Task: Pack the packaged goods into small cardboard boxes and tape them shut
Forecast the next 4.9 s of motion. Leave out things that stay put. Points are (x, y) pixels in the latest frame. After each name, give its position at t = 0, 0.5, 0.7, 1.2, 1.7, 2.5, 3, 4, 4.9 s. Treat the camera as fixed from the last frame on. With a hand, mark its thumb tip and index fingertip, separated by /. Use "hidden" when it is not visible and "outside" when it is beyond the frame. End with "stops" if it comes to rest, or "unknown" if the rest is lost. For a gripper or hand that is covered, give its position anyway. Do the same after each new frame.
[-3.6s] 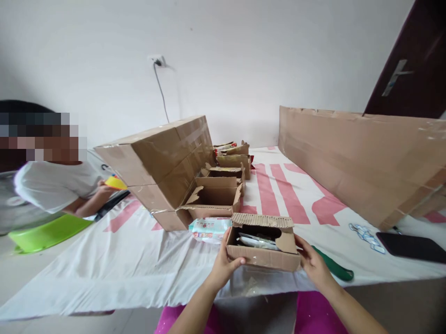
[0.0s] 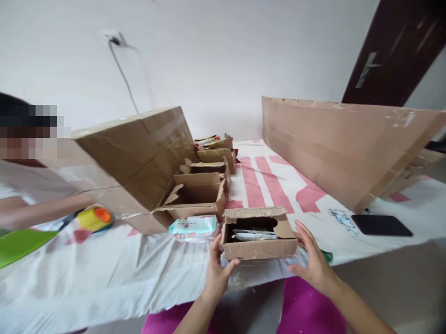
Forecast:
small cardboard box with torn-open top: (259, 236) (272, 230) (267, 230) (266, 230) (266, 231) (263, 230) (256, 233) (251, 244) (254, 247)
small blue-edged label sticker: hidden (234, 229) (234, 229) (232, 230) hidden hidden hidden (267, 287) (359, 233)
left hand: (236, 256)/(220, 235) (227, 251)/(228, 246) (234, 246)/(234, 239) (233, 236)/(238, 234) (233, 237)/(239, 231) (230, 237)/(234, 234) (215, 236)/(216, 239) (259, 289)/(264, 290) (239, 276)/(249, 275)
right hand: (289, 260)/(295, 227) (296, 235)/(300, 227) (293, 237)/(297, 229) (292, 236)/(296, 228) (293, 234)/(297, 227) (287, 234)/(291, 227) (281, 237)/(283, 230) (271, 290)/(275, 297) (352, 229)/(358, 230)

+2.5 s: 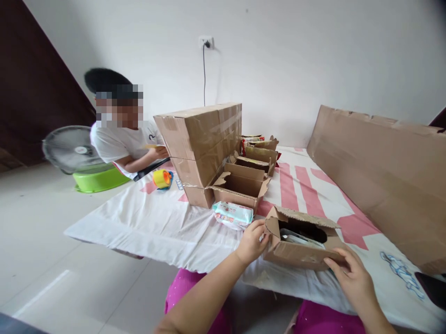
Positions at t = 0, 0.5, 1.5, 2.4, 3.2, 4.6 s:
small cardboard box with torn-open top: (302, 241) (295, 241) (294, 249) (293, 254) (291, 254) (296, 229)
white and gold packet: (302, 239) (302, 239) (302, 239) (302, 239) (288, 243) (324, 235)
small blue-edged label sticker: hidden hidden (310, 299) (425, 297) hidden hidden
left hand: (267, 234)/(272, 233) (253, 228)/(253, 231) (297, 297)/(304, 301) (275, 275)/(287, 279) (285, 284)/(288, 255) (302, 248)/(287, 203)
right hand: (327, 257)/(331, 252) (320, 257)/(321, 250) (312, 305)/(318, 314) (416, 288)/(424, 293) (292, 249)/(296, 250) (340, 241)/(326, 232)

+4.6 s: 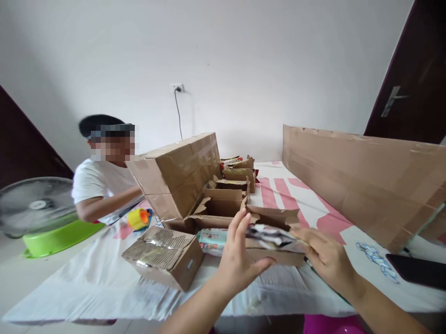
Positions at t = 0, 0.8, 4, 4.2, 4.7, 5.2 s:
small cardboard box with torn-open top: (273, 237) (273, 237) (237, 225) (238, 226) (229, 223) (222, 219)
white and gold packet: (273, 238) (259, 177) (245, 250) (247, 251) (232, 245) (226, 243)
left hand: (272, 256)/(252, 217) (252, 173)/(253, 172) (222, 244)/(209, 232) (220, 251)/(212, 240) (222, 249)/(208, 239) (224, 246)/(216, 232)
right hand: (300, 241)/(289, 235) (267, 183)/(267, 183) (259, 253)/(262, 237) (260, 254)/(262, 243) (244, 248)/(251, 242) (241, 248)/(246, 238)

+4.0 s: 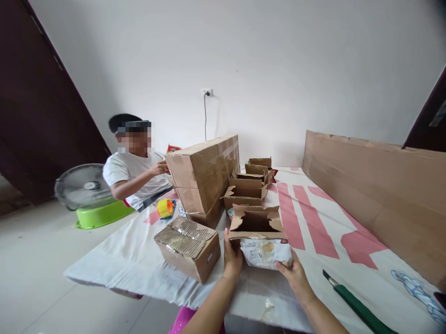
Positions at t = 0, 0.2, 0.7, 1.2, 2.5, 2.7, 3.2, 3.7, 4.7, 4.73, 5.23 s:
small cardboard box with torn-open top: (256, 227) (258, 228) (249, 223) (242, 219) (236, 210) stops
small taped cardboard box: (188, 247) (188, 247) (188, 247) (188, 247) (188, 247) (188, 247) (189, 247) (202, 252) (282, 260) stops
white and gold packet: (266, 253) (267, 255) (252, 246) (245, 243) (235, 236) (235, 236) (234, 231) (237, 232) (237, 232) (237, 232) (232, 228)
left hand: (239, 244)/(228, 229) (237, 250)/(230, 238) (240, 249)/(226, 236) (241, 245)/(234, 231) (239, 271)/(240, 256) (197, 274)/(194, 266) (159, 249)/(154, 246) (171, 260)/(175, 258) (238, 258)/(237, 250) (237, 256)/(234, 247) (238, 249)/(231, 230)
right hand: (277, 259)/(280, 243) (278, 261)/(280, 250) (262, 251)/(267, 247) (257, 251)/(262, 241) (254, 262)/(256, 249) (253, 270)/(253, 260) (249, 233)/(251, 238) (241, 250)/(242, 246) (305, 285)/(310, 271) (305, 285)/(310, 271) (305, 285)/(313, 268)

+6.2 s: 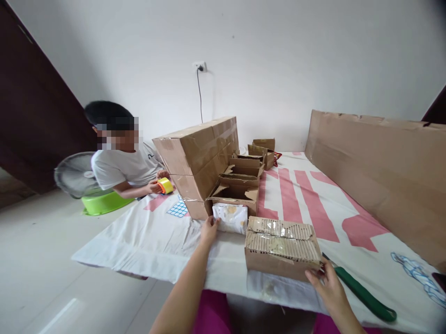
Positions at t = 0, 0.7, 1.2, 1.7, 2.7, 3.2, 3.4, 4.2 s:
green utility knife: (360, 291) (340, 272) (306, 232) (280, 242) (296, 251) (317, 253) (315, 257) (307, 253)
left hand: (219, 218)/(217, 219) (235, 235)/(235, 228) (268, 263)/(275, 253) (268, 267)/(275, 257) (267, 263)/(275, 253) stops
right hand: (308, 269)/(313, 254) (338, 273)/(336, 265) (316, 238)/(306, 229) (281, 247)/(270, 248) (292, 250)/(282, 242) (312, 249)/(295, 239) (306, 253)/(289, 246) (295, 252)/(283, 246)

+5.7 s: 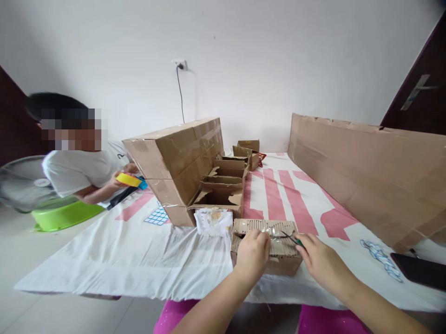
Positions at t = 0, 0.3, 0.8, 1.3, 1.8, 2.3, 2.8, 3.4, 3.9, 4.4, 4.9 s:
green utility knife: (301, 244) (293, 246) (293, 247) (289, 238) (297, 231) (301, 235) (307, 236) (307, 237) (309, 239) (310, 240) (298, 240)
small taped cardboard box: (268, 246) (266, 246) (263, 246) (265, 240) (265, 240) (266, 241) (266, 240) (269, 237) (272, 240) (275, 240) (280, 243)
left hand: (265, 237)/(269, 240) (250, 225)/(245, 228) (250, 233)/(258, 229) (256, 220)/(256, 220) (256, 220)/(256, 221) (256, 222)/(257, 224) (257, 222)/(259, 220) (265, 230)/(263, 232) (269, 237)/(265, 233) (268, 236)/(267, 237) (271, 239)/(271, 242)
right hand: (300, 244)/(292, 237) (297, 246)/(286, 239) (297, 249)/(285, 243) (290, 239)/(280, 230) (275, 228)/(272, 229) (281, 229)/(275, 227) (288, 231)/(281, 230) (289, 231)/(281, 230) (293, 233)/(286, 235) (293, 234)/(287, 235) (298, 239)/(293, 239)

